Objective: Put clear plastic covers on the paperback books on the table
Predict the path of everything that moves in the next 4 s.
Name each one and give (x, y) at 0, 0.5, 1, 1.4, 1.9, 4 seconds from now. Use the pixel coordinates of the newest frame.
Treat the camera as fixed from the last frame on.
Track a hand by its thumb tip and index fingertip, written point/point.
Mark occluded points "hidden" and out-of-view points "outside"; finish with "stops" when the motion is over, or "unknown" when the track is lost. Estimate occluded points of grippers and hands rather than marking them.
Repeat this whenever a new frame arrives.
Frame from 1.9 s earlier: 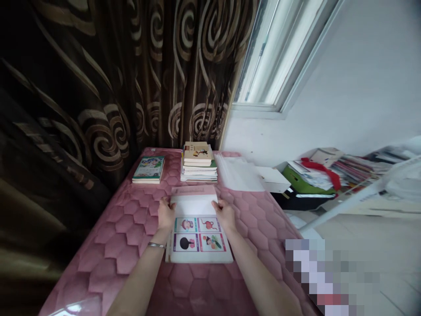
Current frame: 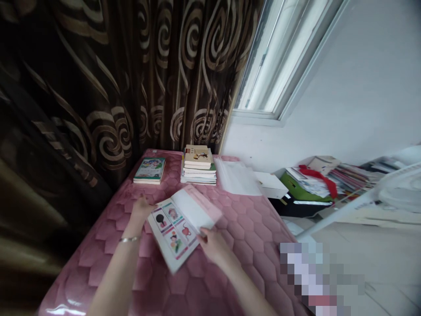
pink paperback book with clear cover: (184, 225) (181, 220) (177, 218) stops
right hand: (199, 235)/(197, 232) (213, 205)/(216, 211) (205, 217)/(212, 227) (208, 220)/(211, 218) (210, 225)/(205, 219) (211, 228)/(214, 221)

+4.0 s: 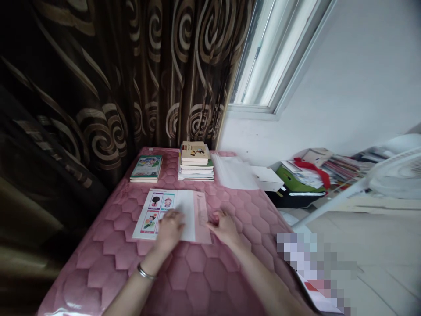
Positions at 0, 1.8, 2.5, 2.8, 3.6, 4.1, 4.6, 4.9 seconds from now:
pink paperback book with clear cover: (173, 215) (182, 212) (181, 212) (184, 208) (194, 207) (192, 203) stops
right hand: (209, 224)/(213, 217) (177, 219)/(176, 211) (189, 223)/(192, 211) (181, 201)/(178, 210) (203, 204)/(202, 203) (202, 200)/(204, 204) (211, 211)/(206, 208) (211, 211)/(206, 207)

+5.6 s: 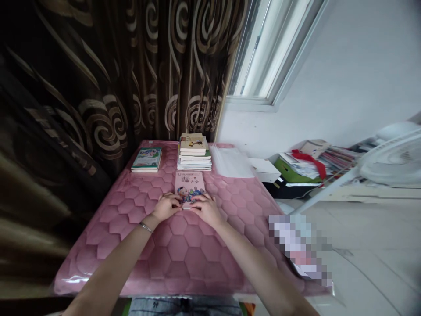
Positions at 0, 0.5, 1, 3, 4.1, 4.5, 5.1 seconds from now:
left hand: (181, 208)/(181, 208) (175, 208)/(176, 210) (177, 197)/(173, 197) (171, 189)/(175, 185) (180, 200)/(182, 197) (182, 200)/(182, 202) (170, 199)/(172, 202)
right hand: (191, 209)/(190, 207) (210, 208)/(209, 209) (203, 195)/(206, 196) (212, 196)/(209, 194) (203, 197)/(200, 195) (188, 201)/(188, 201) (212, 199)/(206, 199)

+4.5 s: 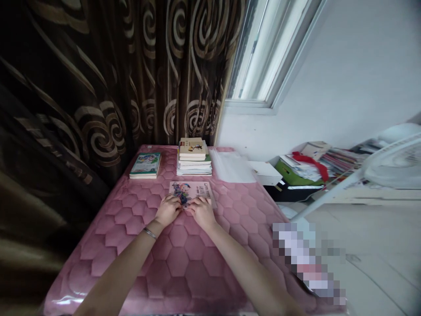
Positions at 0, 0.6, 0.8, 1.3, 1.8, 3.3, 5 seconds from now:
left hand: (182, 209)/(181, 210) (170, 207)/(172, 211) (169, 207)/(171, 211) (170, 210)/(175, 209) (202, 220)/(197, 205) (175, 208)/(179, 206) (170, 213)/(175, 215)
right hand: (188, 209)/(188, 209) (213, 207)/(207, 207) (215, 207)/(207, 206) (219, 204)/(208, 202) (199, 187)/(195, 182) (205, 205)/(201, 202) (217, 211)/(206, 211)

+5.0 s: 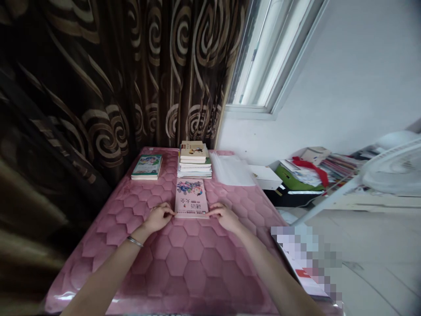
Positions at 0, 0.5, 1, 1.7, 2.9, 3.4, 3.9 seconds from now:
left hand: (171, 214)/(176, 216) (177, 209)/(175, 206) (178, 186)/(175, 183) (171, 209)/(170, 203) (175, 206)/(177, 208) (170, 207)/(172, 206) (195, 218)/(194, 206)
right hand: (217, 213)/(206, 213) (203, 210)/(205, 207) (213, 202)/(207, 198) (208, 211)/(206, 204) (205, 208)/(203, 207) (213, 207)/(207, 207) (202, 186)/(197, 184)

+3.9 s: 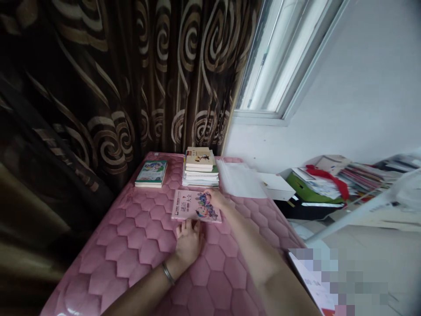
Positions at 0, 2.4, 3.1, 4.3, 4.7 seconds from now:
pink paperback book with clear cover: (196, 205) (197, 215) (197, 193) (158, 173) (153, 171)
left hand: (200, 233)/(200, 219) (187, 227)/(182, 223) (184, 216)/(175, 211) (145, 181)/(144, 182) (142, 177)/(142, 179)
right hand: (208, 196)/(203, 193) (208, 231)/(209, 228) (214, 217)/(215, 205) (165, 183)/(168, 180) (157, 177)/(159, 178)

